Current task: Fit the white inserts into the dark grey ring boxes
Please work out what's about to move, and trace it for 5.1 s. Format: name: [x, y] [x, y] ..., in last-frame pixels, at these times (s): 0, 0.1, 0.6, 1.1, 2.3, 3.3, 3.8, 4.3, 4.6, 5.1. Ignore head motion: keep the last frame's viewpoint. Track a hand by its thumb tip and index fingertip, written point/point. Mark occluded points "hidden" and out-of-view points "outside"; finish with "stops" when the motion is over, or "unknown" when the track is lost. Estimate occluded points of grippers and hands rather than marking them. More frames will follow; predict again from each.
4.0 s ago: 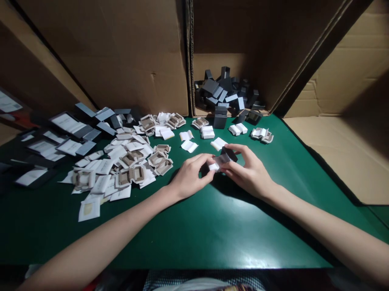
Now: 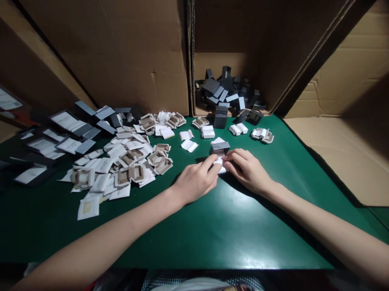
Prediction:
dark grey ring box: [220, 155] [220, 155] [217, 158] [220, 155] [220, 159] [161, 167] stops
white ring cushion insert: [219, 165] [219, 165] [219, 163] [224, 165] [221, 166] [218, 173] [218, 173] [218, 173] [218, 173] hidden
left hand: [214, 174]/[218, 168] [214, 174]/[219, 167] [211, 173]/[218, 166] [213, 175]/[229, 167] [178, 150]/[178, 143] [173, 155]/[173, 150] [176, 157]/[173, 152] [194, 166]/[194, 163] [191, 166]/[192, 168] [194, 167]/[196, 158]
right hand: [227, 164]/[224, 164] [226, 164]/[224, 164] [240, 151]/[234, 155] [229, 163]/[222, 155] [230, 164]/[224, 157] [262, 149]/[272, 143] [184, 138]/[195, 141] [83, 199]/[85, 181] [97, 191]/[95, 178] [140, 141]/[143, 138]

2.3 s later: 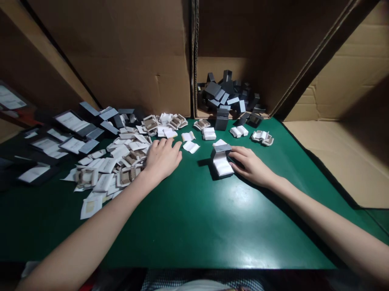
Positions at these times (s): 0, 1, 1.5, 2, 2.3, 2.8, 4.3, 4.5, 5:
dark grey ring box: [222, 160] [169, 166] [169, 166] [169, 166] [169, 166] [169, 166] [198, 154] [199, 152] [193, 153]
white ring cushion insert: [223, 167] [220, 173] [220, 173] [220, 173] [220, 173] hidden [214, 167] [214, 166] [210, 169]
white lid liner insert: hidden hidden hidden hidden hidden hidden [224, 148] [223, 148] [215, 157]
left hand: [180, 151]/[181, 144] [176, 156]/[176, 151] [178, 158]/[176, 153] [196, 166]/[196, 164] [193, 167]/[194, 169] [196, 168]/[198, 159] [212, 180]/[209, 154] [212, 179]/[206, 149] [209, 180]/[207, 146]
right hand: [231, 165]/[225, 158] [263, 150]/[274, 145] [189, 139]/[200, 142] [88, 197]/[90, 179] [100, 190]/[99, 178] [144, 142]/[146, 139] [228, 148]/[230, 158] [227, 150]/[227, 157] [219, 158]/[219, 150]

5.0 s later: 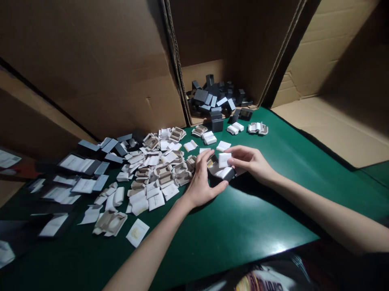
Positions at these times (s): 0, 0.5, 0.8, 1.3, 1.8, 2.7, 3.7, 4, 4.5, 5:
dark grey ring box: [220, 170] [217, 166] [217, 167] [215, 168] [222, 173] [225, 177] [225, 184] [228, 187] [235, 193] [234, 213]
white ring cushion insert: [223, 172] [220, 171] [220, 172] [221, 173] [229, 178] [230, 182] [229, 191] [229, 194] [229, 196] [230, 203]
white lid liner insert: [225, 160] [228, 155] [230, 156] [226, 158] [221, 167] [221, 169] [222, 176] [224, 180] [225, 183] hidden
left hand: [225, 182]/[216, 153] [220, 180]/[213, 152] [220, 181]/[214, 152] [221, 182]/[215, 152] [227, 188]/[220, 155] [222, 174]/[220, 158] [220, 177]/[221, 170] [220, 175]/[222, 173] [222, 180]/[222, 174] [221, 189]/[220, 183]
right hand: [229, 161]/[226, 152] [231, 157]/[228, 151] [232, 154]/[228, 149] [231, 158]/[233, 152] [228, 164]/[224, 162] [225, 168]/[223, 159] [225, 178]/[224, 168] [225, 176]/[224, 170] [227, 180]/[223, 170] [228, 185]/[222, 172]

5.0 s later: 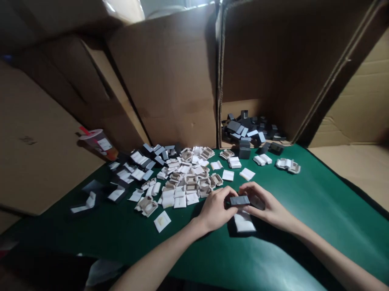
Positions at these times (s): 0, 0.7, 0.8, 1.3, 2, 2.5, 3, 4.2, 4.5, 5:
flat white square insert: [260, 200] [260, 200] [260, 200] [260, 200] [250, 200] [283, 165] hidden hidden hidden hidden
dark grey ring box: [244, 150] [244, 150] [244, 150] [244, 150] [244, 150] [244, 150] [244, 150] [227, 159] [248, 158] [250, 166]
white ring cushion insert: [235, 162] [235, 162] [235, 162] [235, 162] [235, 162] [235, 162] [235, 162] [229, 170] [235, 175] [235, 175]
left hand: [238, 207]/[238, 202] [160, 177]/[151, 162] [164, 180]/[157, 164] [181, 189]/[178, 175] [220, 197]/[233, 188] [246, 207]/[255, 201] stops
right hand: [245, 206]/[242, 193] [246, 198]/[244, 198] [246, 198]/[244, 198] [269, 210]/[262, 186] [254, 207]/[256, 200] [278, 169]/[283, 169] [240, 155]/[236, 155] [235, 164]/[231, 160] [249, 155]/[246, 155] [258, 154]/[251, 151]

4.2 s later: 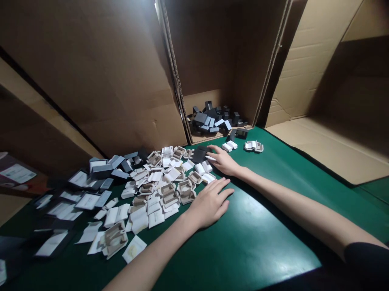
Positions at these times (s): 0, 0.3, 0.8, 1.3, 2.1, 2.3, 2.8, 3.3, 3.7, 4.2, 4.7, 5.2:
dark grey ring box: [200, 155] [219, 150] [223, 157] [223, 158] [214, 163] [218, 165] [223, 172] [224, 170] [224, 174] [225, 173] stops
flat white square insert: [222, 166] [222, 166] hidden hidden [220, 170] [226, 170] [227, 173] [228, 171] [237, 166] [225, 177] [227, 178] [228, 183]
left hand: [229, 202]/[235, 192] [229, 202]/[235, 192] [229, 201]/[236, 192] [229, 201]/[235, 192] [228, 201]/[235, 194] [223, 197]/[231, 192] [220, 193]/[228, 181] [221, 193]/[230, 184] [221, 193]/[225, 188] [223, 195]/[231, 189] [222, 194]/[232, 189] [223, 195]/[228, 192]
right hand: [209, 159]/[204, 155] [220, 146]/[217, 147] [228, 144]/[221, 142] [221, 164]/[221, 165] [224, 166]/[224, 170] [232, 166]/[234, 171] [234, 174]/[231, 164] [236, 175]/[239, 175] [240, 177]/[242, 177] [230, 181]/[231, 182] [231, 181]/[229, 182] [232, 181]/[226, 178]

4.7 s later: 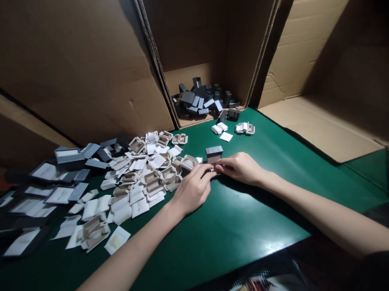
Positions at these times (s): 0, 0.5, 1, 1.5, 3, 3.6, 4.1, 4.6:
flat white square insert: [226, 137] [226, 137] [226, 137] [226, 137] [224, 158] [224, 155] [215, 161] [213, 169]
dark grey ring box: [215, 158] [214, 159] [216, 161] [215, 161] [214, 166] [213, 169] [217, 171] [218, 173]
flat white square insert: [214, 164] [215, 169] hidden hidden [213, 174] [212, 172] hidden hidden
left hand: [208, 181]/[219, 175] [209, 181]/[215, 178] [210, 182]/[214, 181] [210, 183]/[215, 181] [214, 183]/[213, 157] [213, 181]/[205, 154] [217, 183]/[207, 153] [219, 186]/[211, 155]
right hand: [218, 166]/[217, 168] [219, 167]/[214, 164] [219, 164]/[216, 163] [218, 165]/[214, 164] [222, 156]/[218, 152] [226, 151]/[225, 146] [222, 160]/[220, 157] [220, 161]/[218, 157]

